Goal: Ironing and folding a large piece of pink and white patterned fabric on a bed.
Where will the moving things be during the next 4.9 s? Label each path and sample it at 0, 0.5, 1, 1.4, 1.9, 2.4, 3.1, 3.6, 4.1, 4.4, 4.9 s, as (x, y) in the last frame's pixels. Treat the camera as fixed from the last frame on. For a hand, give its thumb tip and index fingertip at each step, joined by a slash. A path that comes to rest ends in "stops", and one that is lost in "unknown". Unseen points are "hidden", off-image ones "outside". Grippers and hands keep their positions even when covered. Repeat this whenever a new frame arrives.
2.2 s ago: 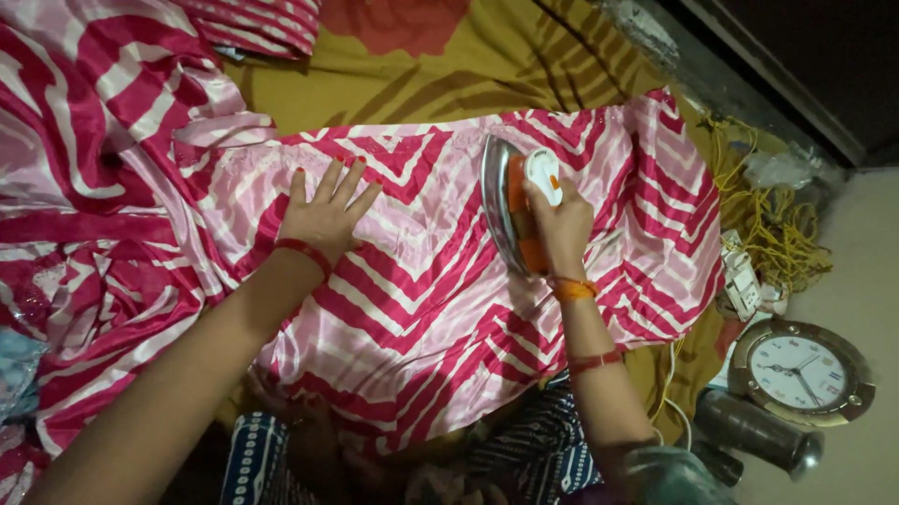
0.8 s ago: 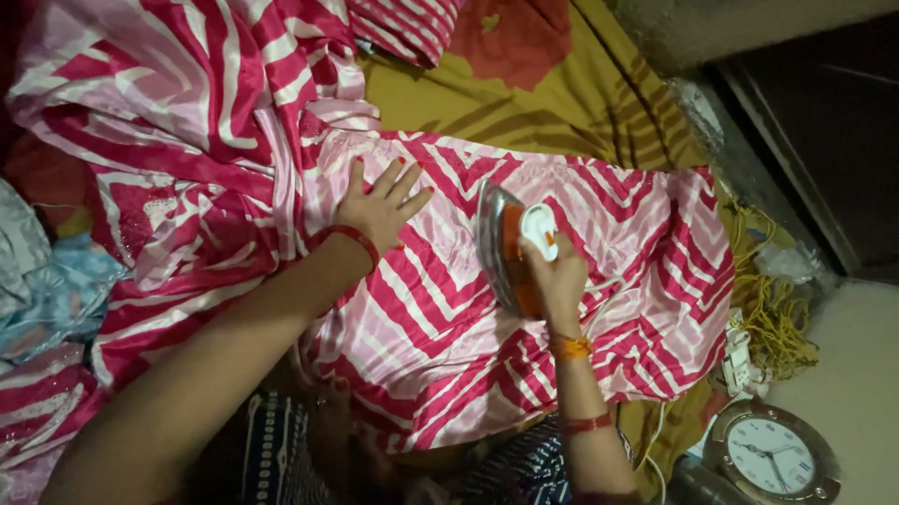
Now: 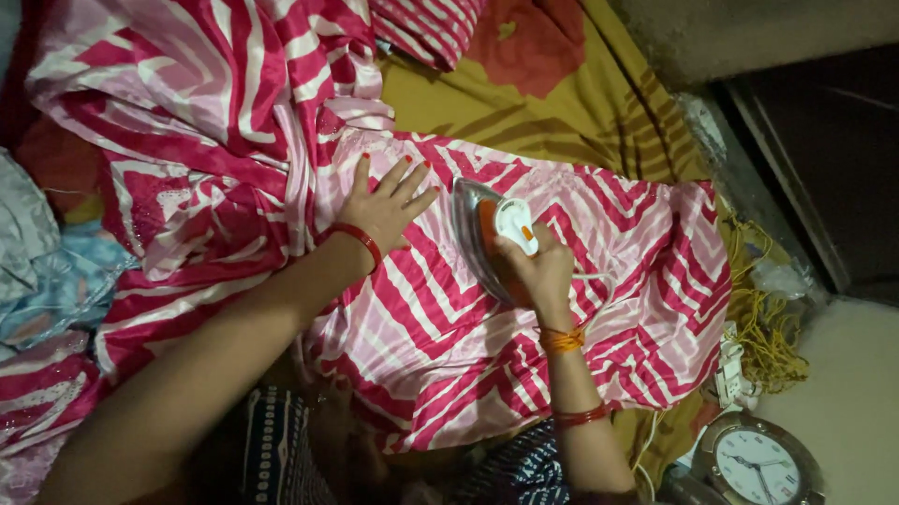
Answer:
orange and white iron: (496, 238) (494, 204) (469, 208) (456, 220) (456, 185) (489, 218) (533, 235) (560, 229) (587, 225) stops
left hand: (404, 249)/(434, 186) (400, 244)/(429, 186) (398, 243)/(420, 182) (384, 235)/(409, 177) (387, 226)/(397, 179) (385, 202)/(416, 167) (380, 207)/(427, 171) (371, 212)/(426, 169) (372, 211)/(427, 166) stops
right hand: (502, 236)/(520, 230) (502, 186)/(520, 194) (471, 199)/(502, 204) (456, 208)/(481, 210) (453, 164)/(489, 172) (495, 199)/(522, 211) (548, 217)/(569, 227) (581, 200)/(602, 205) (611, 197)/(630, 202) (609, 205)/(617, 218) (606, 204)/(618, 211)

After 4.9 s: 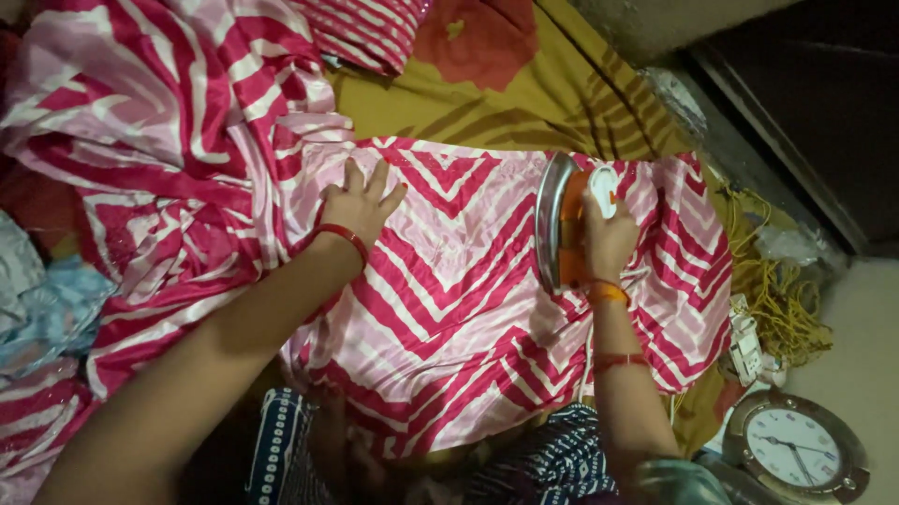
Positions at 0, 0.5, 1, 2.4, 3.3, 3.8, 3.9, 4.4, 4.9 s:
orange and white iron: (572, 222) (540, 243) (541, 207) (537, 279) (532, 311) (562, 256) (554, 284) (494, 313) (461, 330)
left hand: (360, 229)/(399, 183) (355, 224)/(399, 184) (355, 224)/(391, 189) (496, 370)/(497, 365) (484, 313)/(475, 278) (392, 288)/(387, 248) (394, 290)/(387, 249) (418, 295)/(411, 255) (372, 297)/(356, 257)
right hand: (585, 193)/(602, 199) (545, 225)/(569, 223) (551, 179)/(570, 185) (547, 263)/(558, 253) (548, 294)/(558, 286) (581, 239)/(594, 226) (568, 263)/(580, 242) (502, 312)/(522, 297) (470, 331)/(489, 303)

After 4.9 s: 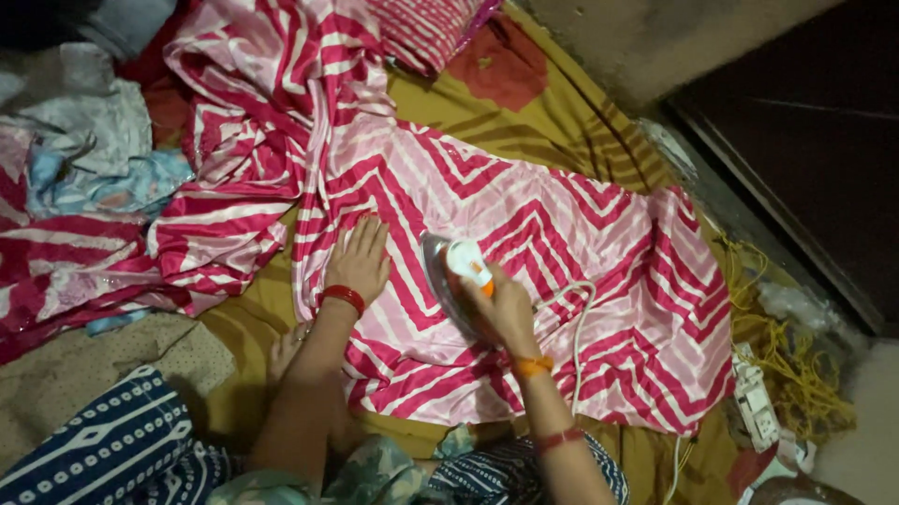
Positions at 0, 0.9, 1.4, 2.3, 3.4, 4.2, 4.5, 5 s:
orange and white iron: (459, 283) (426, 278) (438, 273) (501, 278) (557, 264) (550, 263) (545, 260) (508, 271)
left hand: (388, 258)/(382, 222) (387, 263)/(382, 225) (391, 262)/(382, 223) (441, 278)/(441, 239) (455, 289)/(455, 247) (452, 295)/(452, 251) stops
right hand: (466, 280)/(487, 267) (427, 270)/(448, 267) (442, 255)/(463, 254) (511, 261)/(527, 267) (576, 241)/(587, 250) (564, 246)/(578, 249) (558, 240)/(567, 239) (517, 258)/(533, 257)

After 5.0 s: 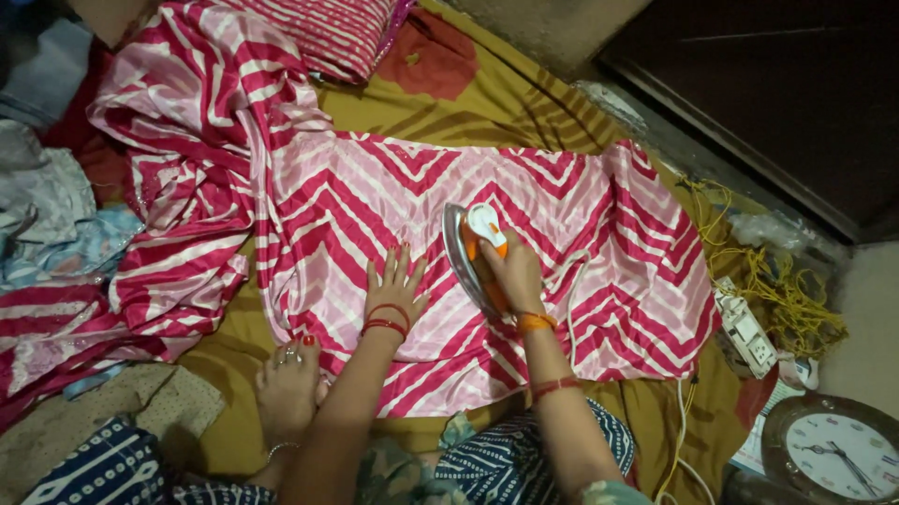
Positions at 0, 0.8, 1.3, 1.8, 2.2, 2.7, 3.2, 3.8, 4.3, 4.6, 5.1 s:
orange and white iron: (476, 258) (436, 268) (419, 287) (404, 268) (399, 286) (407, 279) (447, 260) (489, 253) (492, 263) (497, 254) (497, 247)
left hand: (429, 295)/(423, 256) (376, 285)/(365, 249) (376, 286)/(358, 245) (371, 289)/(354, 249) (374, 290)/(356, 252) (372, 292)/(355, 253) (375, 293)/(355, 253) (423, 296)/(413, 254) stops
right hand: (481, 244)/(499, 240) (439, 255)/(457, 250) (424, 280)/(441, 269) (408, 252)/(425, 246) (405, 277)/(418, 261) (412, 265)/(431, 255) (455, 239)/(474, 239) (498, 233)/(517, 235) (501, 248)/(520, 246) (507, 232)/(527, 234) (508, 243)/(518, 229)

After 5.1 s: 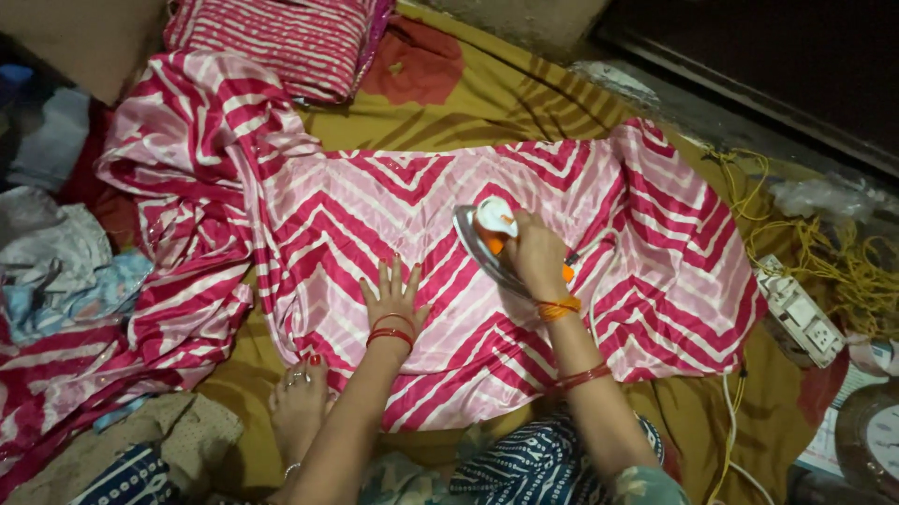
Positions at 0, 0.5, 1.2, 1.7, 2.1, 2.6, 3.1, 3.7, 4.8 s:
orange and white iron: (497, 245) (507, 260) (656, 303) (650, 156) (690, 250) (761, 407) (715, 451) (748, 451) (748, 451)
large pink and white chevron fabric: (368, 255) (368, 255) (368, 255) (368, 255) (368, 255) (368, 255) (368, 255) (368, 255) (447, 290)
left hand: (429, 305)/(418, 263) (433, 310)/(423, 269) (434, 310)/(419, 270) (438, 311)/(426, 270) (438, 306)/(427, 270) (430, 307)/(419, 271) (427, 306)/(416, 270) (422, 303)/(412, 267) (485, 198)/(475, 146)
right hand: (510, 239)/(519, 223) (540, 259)/(538, 253) (659, 322)/(685, 306) (637, 183)/(645, 175) (678, 271)/(697, 256) (747, 431)/(776, 425) (695, 476)/(698, 469) outside (538, 320)/(551, 333)

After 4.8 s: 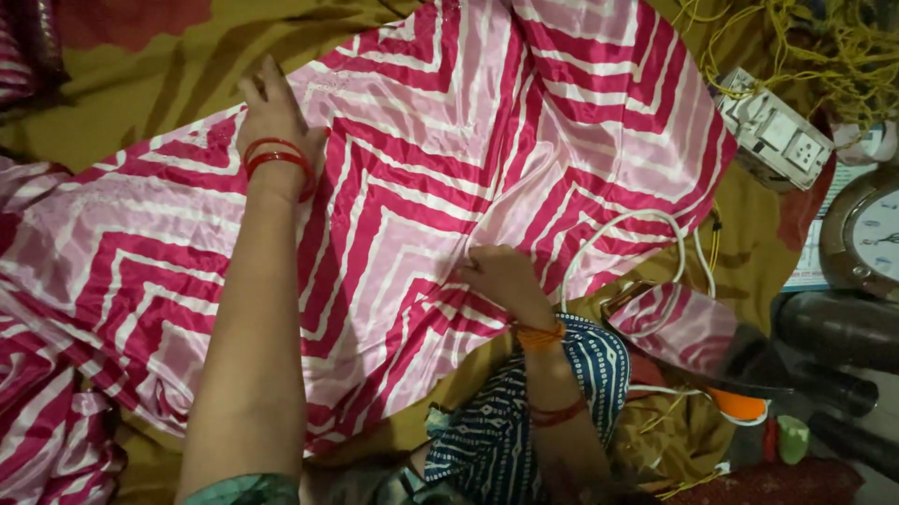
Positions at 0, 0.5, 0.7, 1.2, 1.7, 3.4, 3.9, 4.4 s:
large pink and white chevron fabric: (358, 238) (376, 225) (430, 189) (396, 133) (311, 130) (171, 32) (256, 127) (273, 151)
left hand: (322, 138)/(264, 63) (359, 30)/(337, 13) (391, 22)/(373, 7) (406, 172)/(411, 175) (333, 269)/(337, 250) outside (167, 383)/(142, 345) (244, 340)/(243, 353)
right hand: (453, 271)/(475, 276) (518, 235)/(522, 245) (622, 194)/(616, 200) (503, 211)/(504, 197) (375, 309)/(380, 287) (744, 55)/(733, 31) (688, 123)/(682, 113) (679, 149)/(666, 138)

